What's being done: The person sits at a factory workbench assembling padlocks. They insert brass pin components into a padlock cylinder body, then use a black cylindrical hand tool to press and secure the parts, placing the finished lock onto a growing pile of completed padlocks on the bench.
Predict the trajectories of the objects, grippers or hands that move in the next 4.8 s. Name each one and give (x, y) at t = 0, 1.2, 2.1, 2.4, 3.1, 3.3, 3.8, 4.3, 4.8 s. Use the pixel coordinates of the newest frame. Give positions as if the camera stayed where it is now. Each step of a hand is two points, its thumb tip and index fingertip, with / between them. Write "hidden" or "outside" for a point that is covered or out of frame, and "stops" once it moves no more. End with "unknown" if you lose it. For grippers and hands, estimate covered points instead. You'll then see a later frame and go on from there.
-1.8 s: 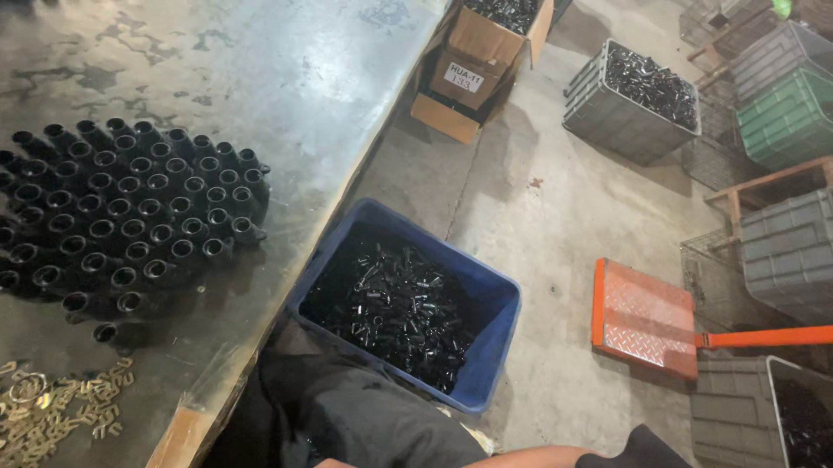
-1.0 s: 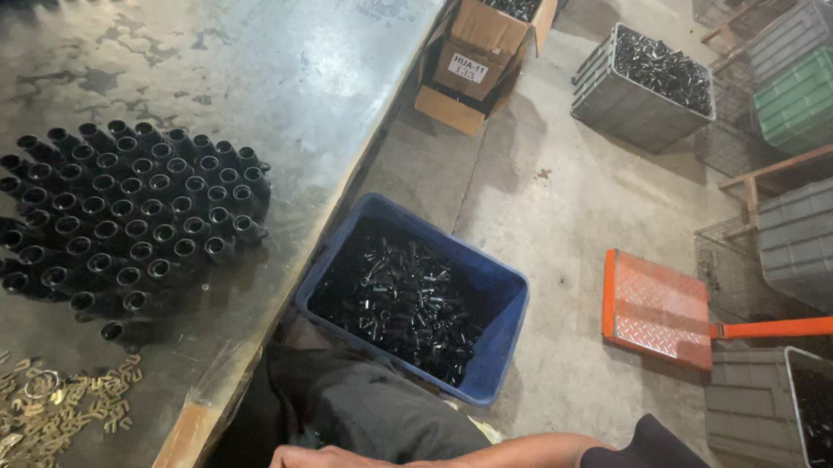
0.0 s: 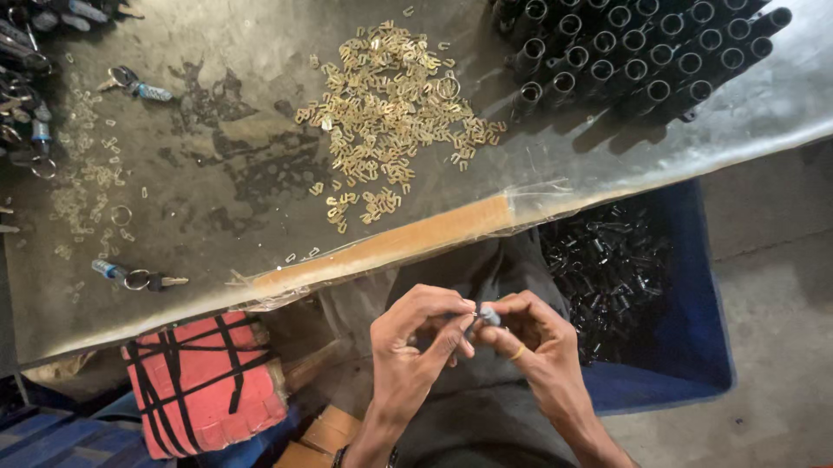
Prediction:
silver lock cylinder with key: (487, 317) (497, 330) (456, 307) (478, 293) (513, 337) (512, 341) (508, 369) (519, 361) hidden
black tubular lock housing: (648, 100) (648, 100) (662, 103) (609, 287) (547, 339) (546, 338) (537, 369) (534, 362) hidden
left hand: (466, 321)/(466, 311) (484, 334)/(478, 317) (451, 310)/(458, 307) (453, 299)/(488, 278) (497, 346)/(489, 374) (494, 352)/(480, 358) (496, 372)/(487, 367) (518, 370)/(511, 352) (380, 268)/(377, 265)
right hand: (492, 330)/(492, 315) (509, 331)/(494, 334) (645, 112)/(680, 99) (628, 300)/(639, 263) (568, 316)/(563, 316) (554, 315)/(554, 317) (528, 350)/(532, 348) (533, 339)/(530, 352) (601, 352)/(611, 332)

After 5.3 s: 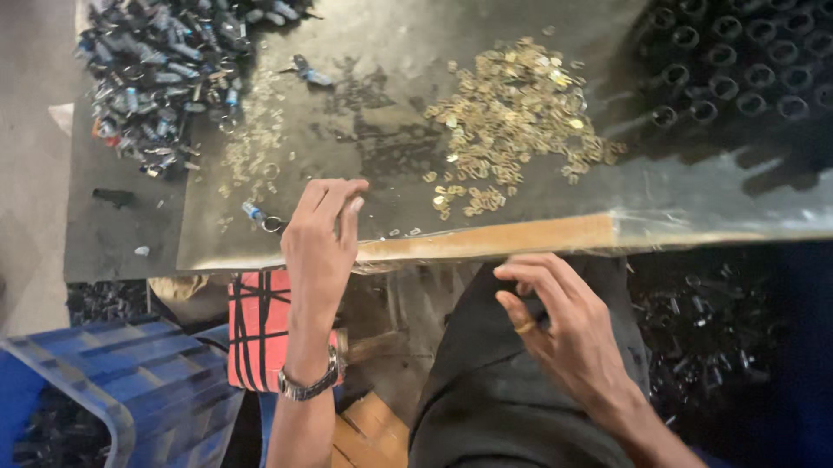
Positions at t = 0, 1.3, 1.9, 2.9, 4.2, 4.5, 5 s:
heap of lock cylinders with keys: (176, 65) (176, 65) outside (240, 71) (306, 121) (313, 130) (313, 130)
left hand: (357, 201)/(360, 186) (296, 103)/(275, 70) (212, 78)/outside (275, 129)/(231, 49) (322, 155)/(332, 123) (380, 194)/(374, 174) (430, 266)/(420, 254)
right hand: (504, 301)/(508, 274) (550, 311)/(552, 296) outside (234, 42)/outside (367, 77)/(364, 3) (635, 269)/(570, 217) (498, 349)/(512, 286)

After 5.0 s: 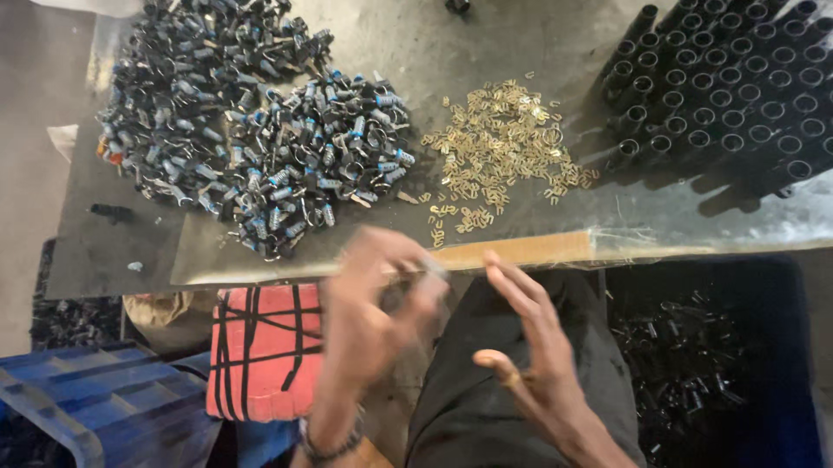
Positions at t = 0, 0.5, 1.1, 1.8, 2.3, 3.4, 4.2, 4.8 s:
silver lock cylinder with key: (427, 269) (533, 345) (535, 342) (540, 349) (541, 368) (544, 341) (547, 353) (521, 352)
left hand: (427, 275)/(418, 263) (444, 284)/(437, 253) (510, 337)/(507, 321) (528, 342)/(524, 330) (535, 364)/(532, 348) (454, 297)/(451, 288) (559, 385)/(557, 361) (489, 358)/(501, 387)
right hand: (490, 355)/(502, 296) (541, 352)/(511, 340) (544, 357)/(535, 350) (550, 363)/(545, 359) (549, 384)/(549, 374) (549, 355)/(544, 345) (557, 359)/(539, 354) (606, 171)/(661, 155)

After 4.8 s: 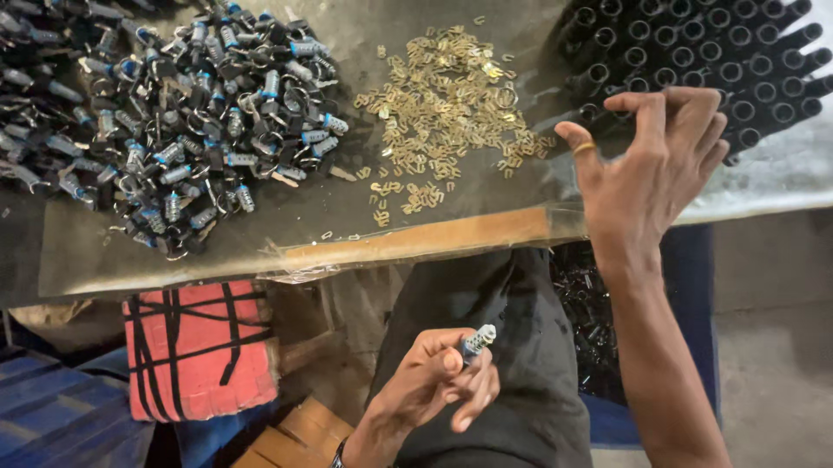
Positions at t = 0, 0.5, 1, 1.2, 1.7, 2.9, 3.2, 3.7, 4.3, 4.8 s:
silver lock cylinder with key: (478, 341) (477, 321) (511, 352) (515, 358) (598, 348) hidden hidden hidden hidden hidden
black tubular lock housing: (582, 121) (571, 288) (540, 351) (550, 355) (615, 347) hidden hidden hidden hidden hidden
silver lock cylinder with key: (324, 146) (324, 146) (324, 146) (324, 146) (324, 146) (343, 175) (342, 188) (476, 284) (513, 306) (489, 304)
left hand: (445, 352)/(459, 377) (460, 330)/(476, 366) (499, 358)/(488, 387) (498, 371)/(483, 375) (498, 366)/(489, 331) (339, 207)/(326, 199) (350, 211)/(325, 192) (414, 276)/(402, 255) (422, 262)/(398, 212) (438, 264)/(441, 230)
right hand: (562, 137)/(617, 120) (572, 284)/(564, 258) (561, 345)/(557, 337) (556, 341)/(558, 342) (613, 337)/(607, 339) (462, 329)/(454, 324) (454, 322)/(452, 309) (474, 298)/(444, 297) (505, 315)/(485, 312) (494, 310)/(476, 301)

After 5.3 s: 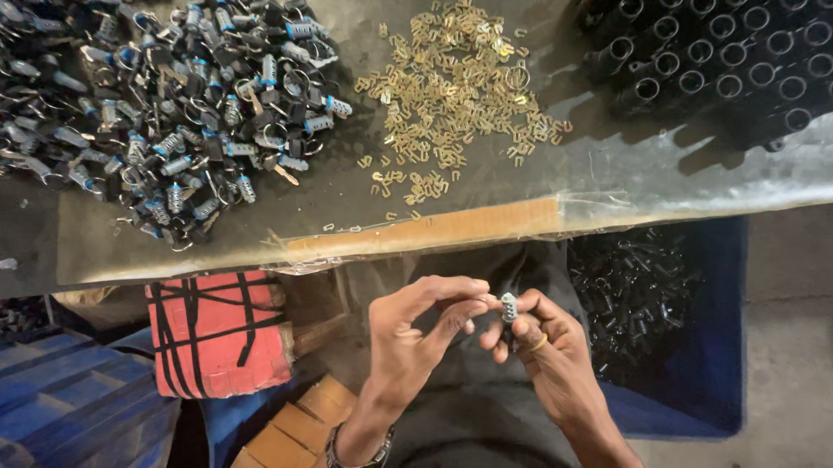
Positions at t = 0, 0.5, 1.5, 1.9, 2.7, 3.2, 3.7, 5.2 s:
silver lock cylinder with key: (509, 308) (511, 314) (511, 313) (515, 341) (477, 296) (493, 327) (537, 348) hidden
black tubular lock housing: (635, 97) (635, 97) (635, 97) (635, 97) (663, 114) (588, 333) (574, 350) hidden
left hand: (477, 304)/(478, 290) (493, 315)/(490, 304) (501, 320)/(496, 309) (514, 344)/(523, 321) (474, 300)/(495, 291) (467, 324)/(482, 364) (518, 353)/(505, 370) (473, 359)/(472, 346)
right hand: (518, 318)/(501, 314) (527, 320)/(510, 324) (523, 323)/(509, 319) (520, 347)/(516, 347) (642, 125)/(688, 120) (620, 348)/(610, 316) (588, 340)/(589, 331) (518, 305)/(467, 312)

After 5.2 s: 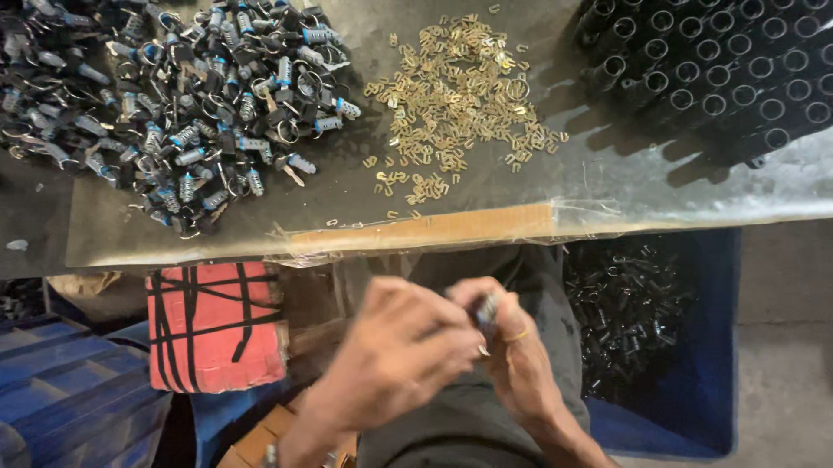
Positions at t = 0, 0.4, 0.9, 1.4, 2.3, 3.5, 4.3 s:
silver lock cylinder with key: (485, 309) (508, 327) (520, 327) (526, 328) (520, 330) (483, 309) (501, 316)
black tubular lock housing: (763, 146) (763, 146) (763, 146) (763, 146) (763, 146) (763, 146) (628, 357)
left hand: (465, 354)/(464, 341) (436, 259)/(429, 224) (469, 319)/(470, 308) (488, 319)/(491, 313) (507, 328)/(503, 319) (482, 316)/(486, 310) (479, 331)/(488, 364)
right hand: (511, 306)/(462, 312) (490, 335)/(494, 327) (530, 339)/(497, 333) (535, 334)/(516, 331) (528, 350)/(526, 339) (710, 202)/(752, 199) (659, 380)/(646, 341)

